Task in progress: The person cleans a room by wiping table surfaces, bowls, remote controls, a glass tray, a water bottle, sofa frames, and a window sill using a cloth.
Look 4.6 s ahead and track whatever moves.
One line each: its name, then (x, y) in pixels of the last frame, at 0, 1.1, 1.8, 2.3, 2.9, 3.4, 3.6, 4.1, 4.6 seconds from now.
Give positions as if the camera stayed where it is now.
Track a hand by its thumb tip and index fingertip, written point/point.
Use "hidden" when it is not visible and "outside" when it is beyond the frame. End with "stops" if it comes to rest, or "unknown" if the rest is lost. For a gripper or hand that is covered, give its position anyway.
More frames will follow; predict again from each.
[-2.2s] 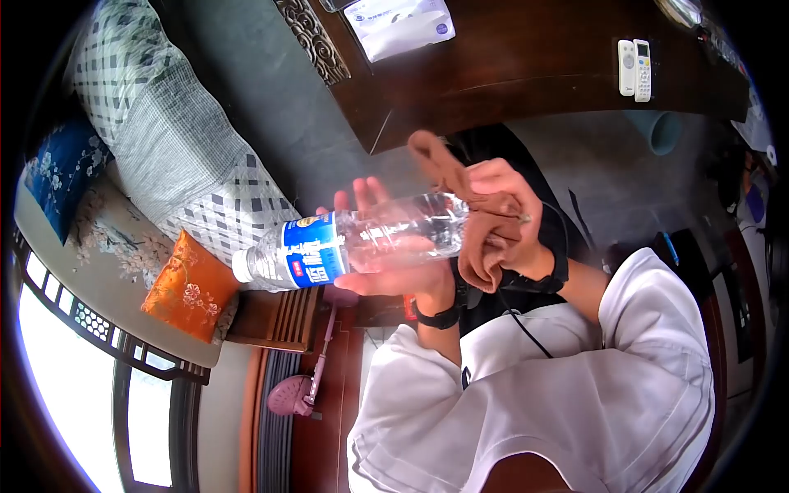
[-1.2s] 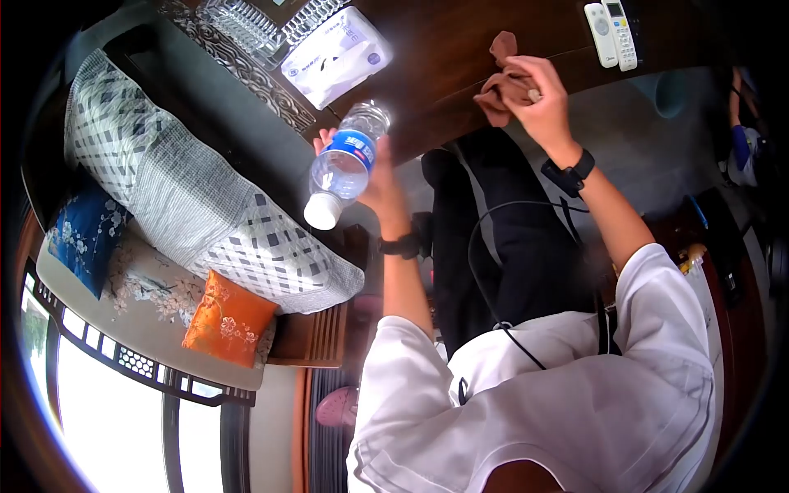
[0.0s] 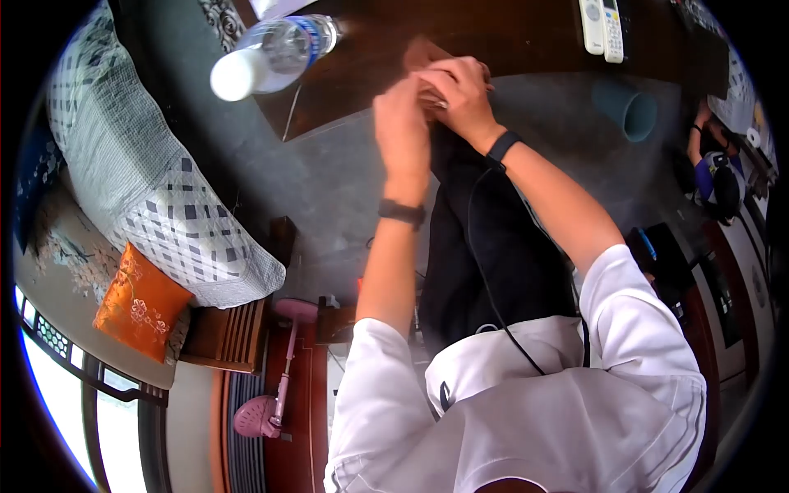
brown cleaning cloth: (428, 71) (509, 79) (533, 79) (539, 66) (496, 53) (524, 57) (501, 54) (539, 67) (534, 59)
left hand: (420, 98)/(424, 79) (487, 80)/(501, 68) (519, 77)/(529, 75) (526, 59)/(541, 57) (486, 56)/(493, 49) (516, 58)/(524, 53) (494, 58)/(501, 52) (523, 60)/(540, 56) (520, 56)/(534, 50)
right hand: (424, 91)/(419, 75) (513, 83)/(524, 80) (523, 83)/(545, 74) (539, 58)/(549, 58) (499, 55)/(504, 50) (517, 52)/(525, 46) (501, 53)/(505, 48) (534, 60)/(547, 59) (530, 53)/(542, 51)

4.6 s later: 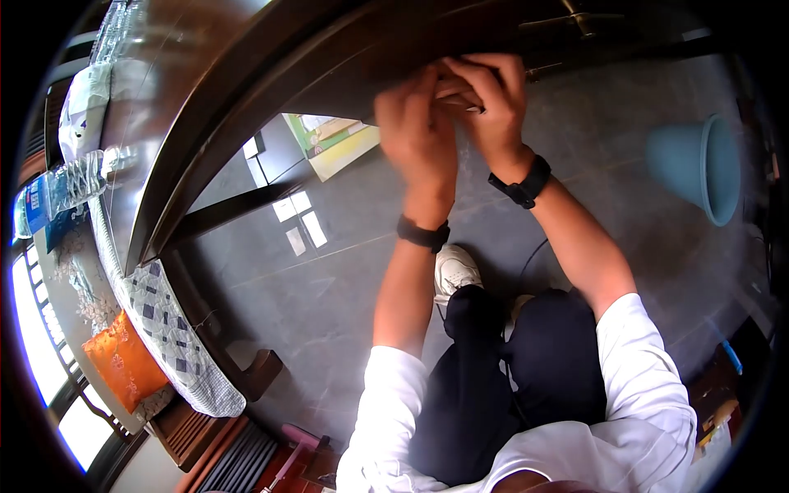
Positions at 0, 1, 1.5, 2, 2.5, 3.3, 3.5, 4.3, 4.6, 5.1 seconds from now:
brown cleaning cloth: (452, 92) (433, 53) (297, 126) (356, 91) (473, 37) hidden hidden hidden hidden hidden
left hand: (427, 102)/(432, 68) (375, 71)/(388, 4) (268, 139)/(260, 93) (306, 108)/(313, 54) (405, 59)/outside unknown
right hand: (444, 85)/(449, 60) (419, 53)/outside (297, 108)/(274, 81) (350, 87)/(327, 40) (465, 35)/outside unknown

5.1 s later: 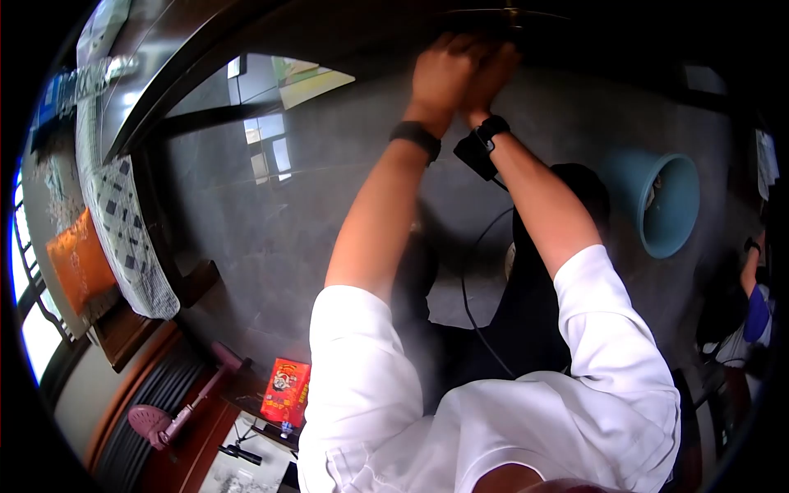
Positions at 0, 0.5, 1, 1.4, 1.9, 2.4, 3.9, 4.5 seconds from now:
brown cleaning cloth: hidden (427, 63) (396, 99) (369, 133) (335, 181) (229, 383) (115, 375) (108, 361)
left hand: (480, 57)/(486, 46) (415, 64)/(423, 49) (458, 62)/(462, 54) (413, 66)/(413, 57) (321, 179)/(318, 163) (246, 382)/(245, 368) (118, 378)/(118, 378) (111, 366)/(111, 366)
right hand: (464, 43)/(478, 46) (423, 48)/(425, 46) (466, 52)/(456, 49) (425, 60)/(424, 53) (327, 170)/(336, 163) (228, 402)/(195, 372) (114, 369)/(111, 371) (108, 358)/(106, 358)

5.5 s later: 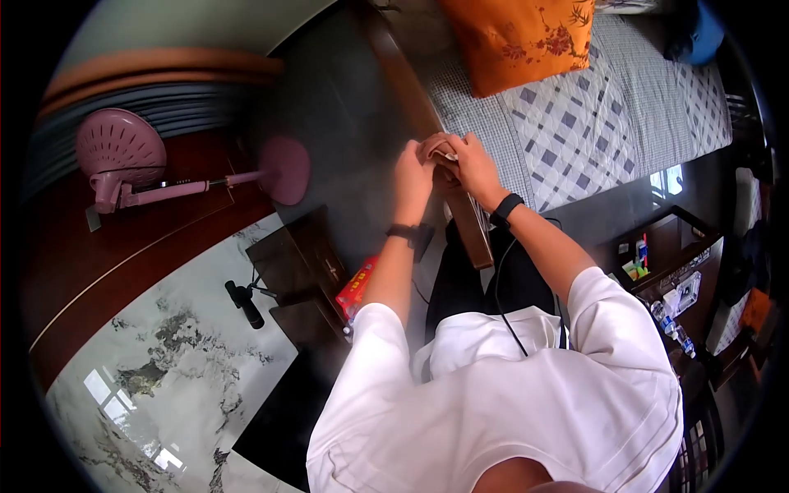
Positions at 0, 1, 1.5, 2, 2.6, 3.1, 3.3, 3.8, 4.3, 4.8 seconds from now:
brown cleaning cloth: (438, 152) (449, 194) (409, 141) (439, 193) (401, 107) (340, 2) (352, 10) (408, 71) (393, 66) (383, 64)
left hand: (434, 155)/(425, 150) (445, 200)/(434, 193) (406, 145)/(402, 138) (429, 192)/(428, 183) (393, 111)/(390, 103) (335, 6)/outside (347, 11)/(352, 3) (407, 63)/(415, 58) (390, 74)/(386, 70) (380, 57)/(382, 52)
right hand: (453, 161)/(446, 142) (463, 206)/(457, 184) (420, 152)/(419, 127) (445, 213)/(454, 186) (407, 123)/(415, 95) (346, 10)/(354, 1) (356, 22)/(370, 14) (403, 78)/(422, 73) (396, 88)/(396, 97) (390, 67)/(386, 62)

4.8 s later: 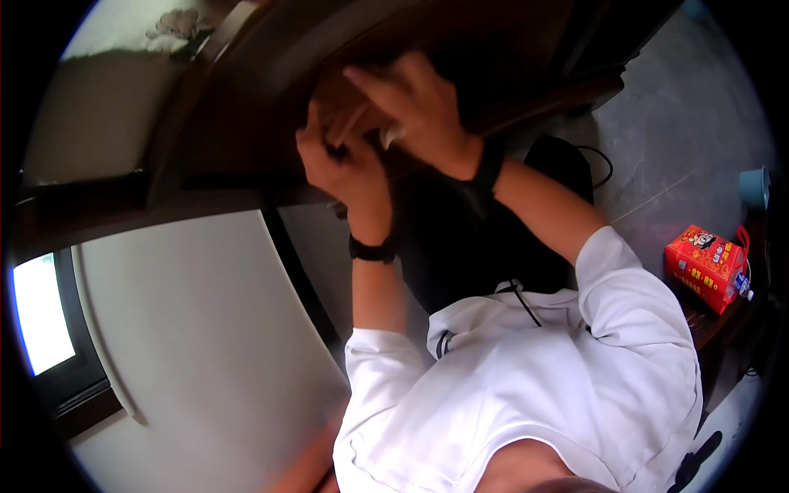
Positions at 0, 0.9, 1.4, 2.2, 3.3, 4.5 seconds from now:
brown cleaning cloth: (351, 105) (491, 68) (595, 21) (599, 14) (511, 107) (319, 168)
left hand: (335, 119)/(315, 100) (479, 73)/(467, 54) (587, 23)/(581, 2) (587, 19)/outside (497, 116)/(494, 110) (319, 178)/(302, 171)
right hand: (366, 97)/(341, 76) (493, 79)/(499, 43) (582, 29)/(593, 13) (583, 18)/outside (517, 115)/(519, 105) (338, 170)/(325, 147)

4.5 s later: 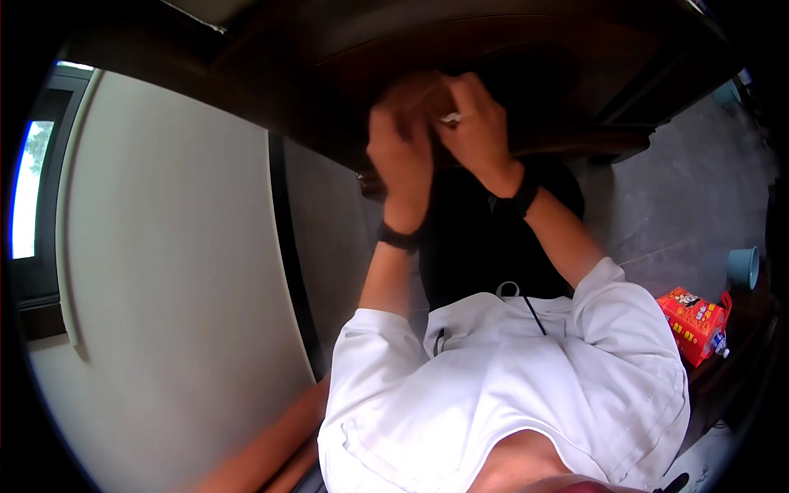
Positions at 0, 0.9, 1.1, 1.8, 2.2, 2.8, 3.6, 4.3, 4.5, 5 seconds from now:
brown cleaning cloth: (417, 99) (438, 103) (538, 96) (540, 84) (591, 117) (632, 93) (454, 131) (412, 168) (414, 171) (442, 116)
left hand: (410, 109)/(398, 94) (424, 118)/(403, 93) (516, 111)/(510, 87) (524, 96)/(519, 67) (579, 126)/(582, 103) (619, 98)/(624, 81) (448, 142)/(434, 143) (409, 177)/(401, 171) (409, 178)/(407, 172) (427, 142)/(410, 112)
right hand: (430, 110)/(437, 79) (446, 116)/(455, 87) (519, 107)/(538, 96) (545, 95)/(561, 70) (575, 120)/(589, 115) (615, 95)/(630, 92) (466, 138)/(470, 124) (434, 170)/(420, 158) (432, 172)/(423, 167) (454, 135)/(454, 84)

